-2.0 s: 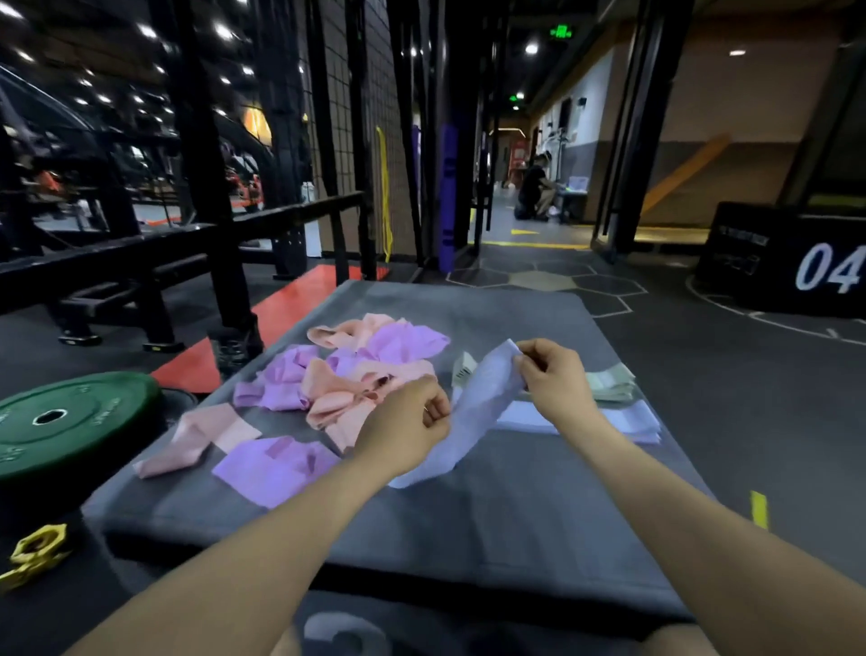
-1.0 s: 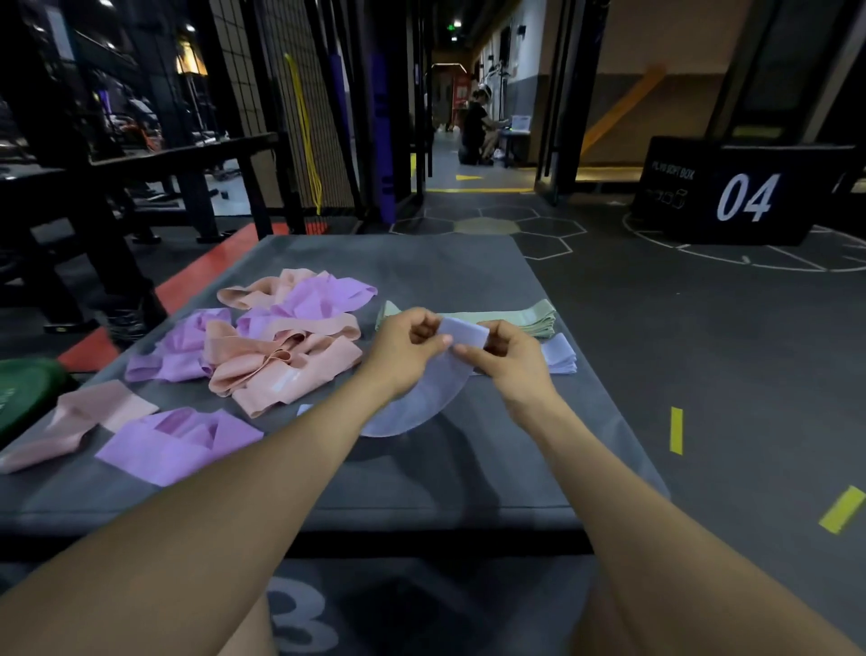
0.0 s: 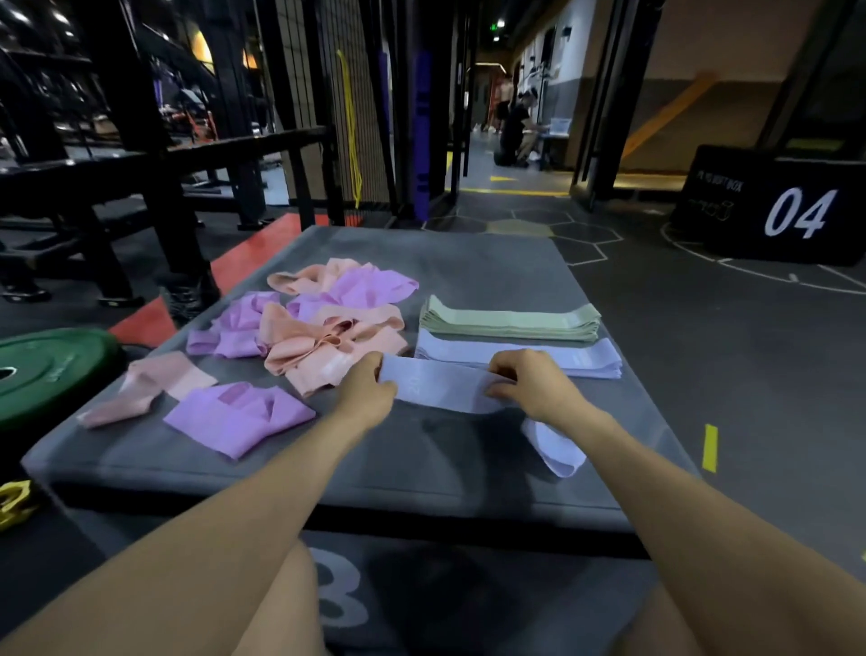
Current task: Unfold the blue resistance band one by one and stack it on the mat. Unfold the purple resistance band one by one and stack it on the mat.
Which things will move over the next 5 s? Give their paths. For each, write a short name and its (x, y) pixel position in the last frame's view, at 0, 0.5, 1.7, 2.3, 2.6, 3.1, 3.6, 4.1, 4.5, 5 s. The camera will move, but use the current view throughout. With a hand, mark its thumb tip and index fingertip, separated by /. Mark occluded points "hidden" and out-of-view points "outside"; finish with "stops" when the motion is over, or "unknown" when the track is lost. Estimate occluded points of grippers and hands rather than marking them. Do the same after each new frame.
blue resistance band: (474, 390) (471, 397) (483, 404) (513, 334) (521, 339) (518, 345) (508, 340) (503, 352) stops
left hand: (384, 386)/(394, 368) (379, 374)/(380, 367) (368, 383)/(357, 381) (410, 314)/(405, 310) (426, 325)/(421, 323) (427, 333)/(418, 329) (416, 321)/(416, 324) (413, 345)/(418, 332) (419, 344)/(414, 336) (370, 345)/(371, 330)
right hand: (490, 390)/(498, 388) (524, 413)/(514, 404) (594, 408)/(606, 412) (624, 332)/(617, 326) (622, 332)/(618, 329) (614, 352)/(611, 341) (520, 343)/(526, 321) (480, 370)/(480, 333) (480, 372)/(482, 337) (428, 356)/(431, 335)

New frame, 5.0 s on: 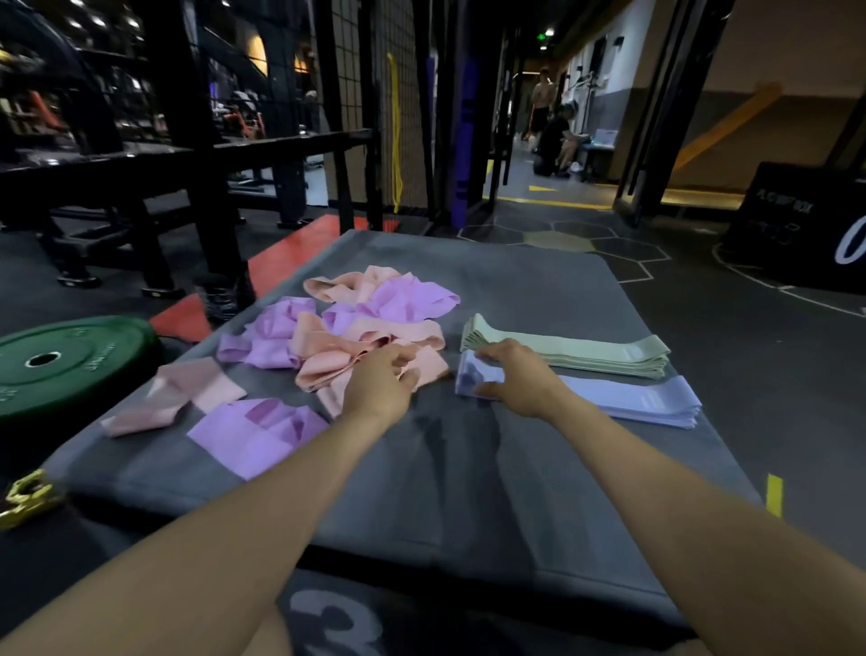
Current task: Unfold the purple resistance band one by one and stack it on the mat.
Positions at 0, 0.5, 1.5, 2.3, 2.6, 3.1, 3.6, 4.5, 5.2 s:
purple resistance band: (254, 433) (275, 433) (378, 411) (490, 446) (499, 412) (495, 386) (464, 411) (478, 452) (474, 459)
left hand: (411, 369)/(412, 352) (255, 445)/(271, 426) (331, 389)/(311, 411) (412, 376)/(383, 405) (441, 402)/(427, 425) (405, 398)/(406, 361) (336, 396)/(344, 389) (401, 449)/(378, 413) (383, 495)/(404, 450)
right hand: (474, 386)/(477, 361) (307, 453)/(323, 430) (427, 365)/(423, 372) (570, 362)/(583, 371) (600, 366)/(609, 373) (587, 376)/(595, 384) (577, 410)/(586, 418) (593, 410)/(596, 422) (575, 437)/(568, 447)

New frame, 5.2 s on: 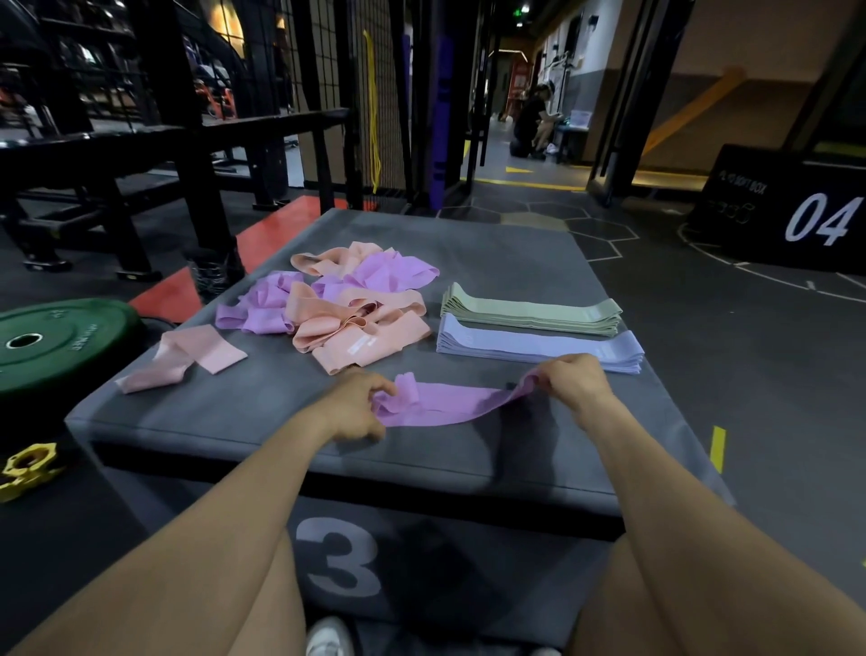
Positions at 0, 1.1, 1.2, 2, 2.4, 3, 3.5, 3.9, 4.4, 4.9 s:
purple resistance band: (453, 402) (453, 380) (451, 396) (463, 365) (460, 345) (513, 367) (520, 401) (520, 395) (519, 396) (494, 404)
left hand: (376, 434)/(393, 398) (347, 346)/(340, 347) (354, 344)/(353, 346) (442, 291)/(434, 286) (403, 263)/(398, 267) (419, 328)/(404, 333) (435, 354)/(422, 379) (429, 362)/(429, 366) (422, 367)/(420, 367) (329, 320)/(329, 314)
right hand: (538, 381)/(532, 388) (546, 381)/(558, 373) (548, 385)/(556, 379) (439, 325)/(451, 323) (504, 388)/(523, 374) (637, 384)/(638, 384) (638, 386)/(659, 398) (647, 397)/(652, 391) (636, 388)/(643, 383) (430, 315)/(431, 313)

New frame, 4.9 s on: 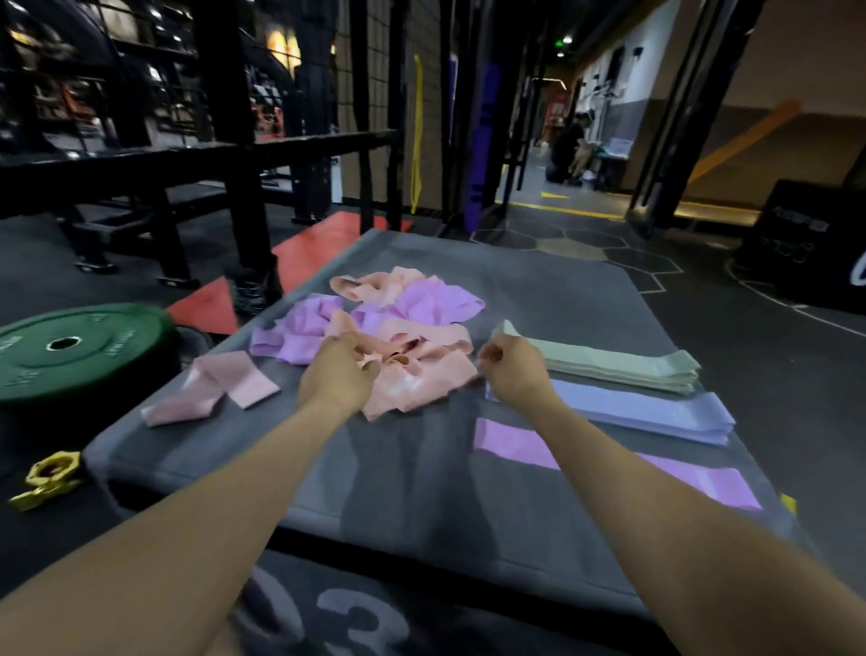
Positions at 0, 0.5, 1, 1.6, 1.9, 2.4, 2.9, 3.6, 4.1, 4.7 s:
purple resistance band: (426, 300) (426, 300) (406, 299) (431, 369) (429, 453) (448, 408) (448, 404) (446, 405) (481, 457) (506, 465)
left hand: (372, 359)/(374, 352) (353, 302)/(352, 300) (339, 308)/(339, 302) (394, 280)/(395, 292) (420, 355)/(426, 363) (398, 404)/(399, 401) (396, 397)/(392, 396) (362, 370)/(362, 347) (383, 460)/(407, 421) (508, 428)/(525, 430)
right hand: (484, 360)/(483, 357) (412, 304)/(422, 289) (409, 282)/(400, 286) (449, 241)/(448, 250) (498, 341)/(500, 357) (532, 365)/(535, 387) (519, 370)/(512, 382) (549, 385)/(536, 365) (536, 415)/(549, 423) (530, 413)/(536, 408)

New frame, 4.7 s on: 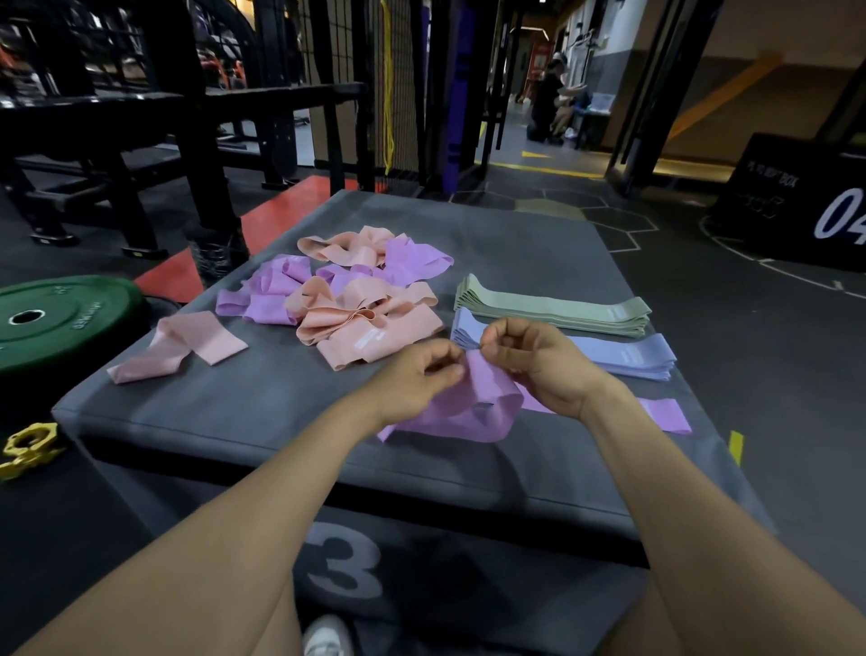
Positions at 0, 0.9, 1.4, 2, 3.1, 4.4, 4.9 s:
purple resistance band: (467, 406) (481, 413) (544, 323) (537, 288) (562, 398) (551, 398) (549, 389)
left hand: (462, 367)/(476, 368) (494, 328)/(507, 320) (554, 209)/(559, 215) (468, 178)/(472, 176) (441, 374)/(445, 379) (435, 362)/(436, 360) (321, 309)/(331, 299)
right hand: (482, 353)/(486, 347) (512, 327)/(513, 352) (579, 158)/(571, 155) (566, 390)/(566, 386) (668, 397)/(668, 393) (649, 373)/(650, 368) (406, 298)/(408, 296)

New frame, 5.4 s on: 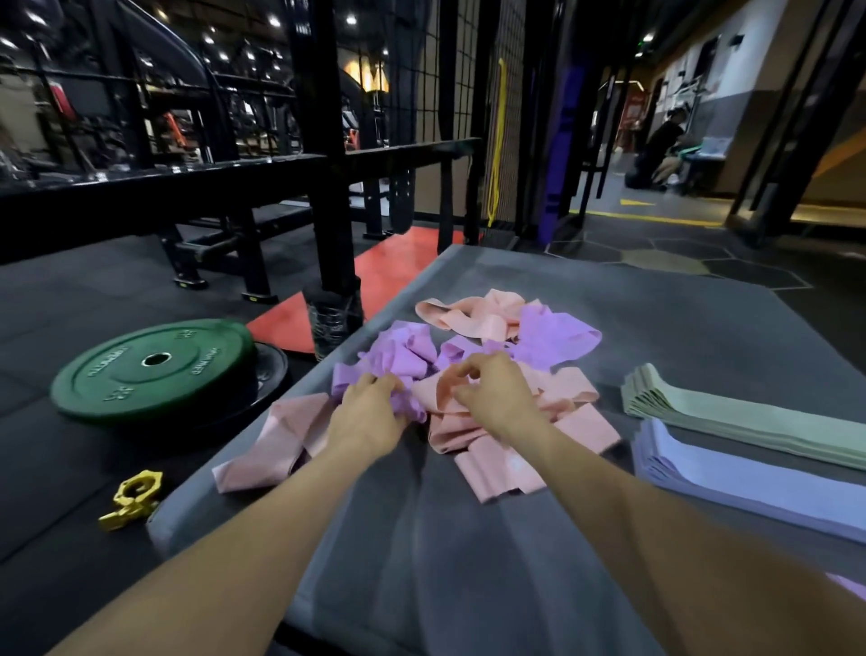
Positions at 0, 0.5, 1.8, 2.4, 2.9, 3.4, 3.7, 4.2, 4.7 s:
purple resistance band: (395, 358) (418, 348) (555, 397) (568, 551) (573, 597) (614, 515) (604, 483) (638, 533) (677, 543)
left hand: (406, 413)/(400, 392) (417, 340)/(420, 348) (469, 214)/(487, 241) (440, 387)/(434, 411) (503, 447)/(484, 467) (497, 489)/(502, 548) (452, 462)/(468, 494) (504, 501)/(483, 539) (782, 426)/(733, 386)
right hand: (453, 386)/(440, 386) (485, 364)/(477, 359) (561, 454)/(580, 476) (651, 446)/(648, 428) (719, 424)/(741, 441) (823, 404)/(818, 402) (838, 418)/(846, 418) (798, 435)/(783, 440) (801, 412)/(843, 414)

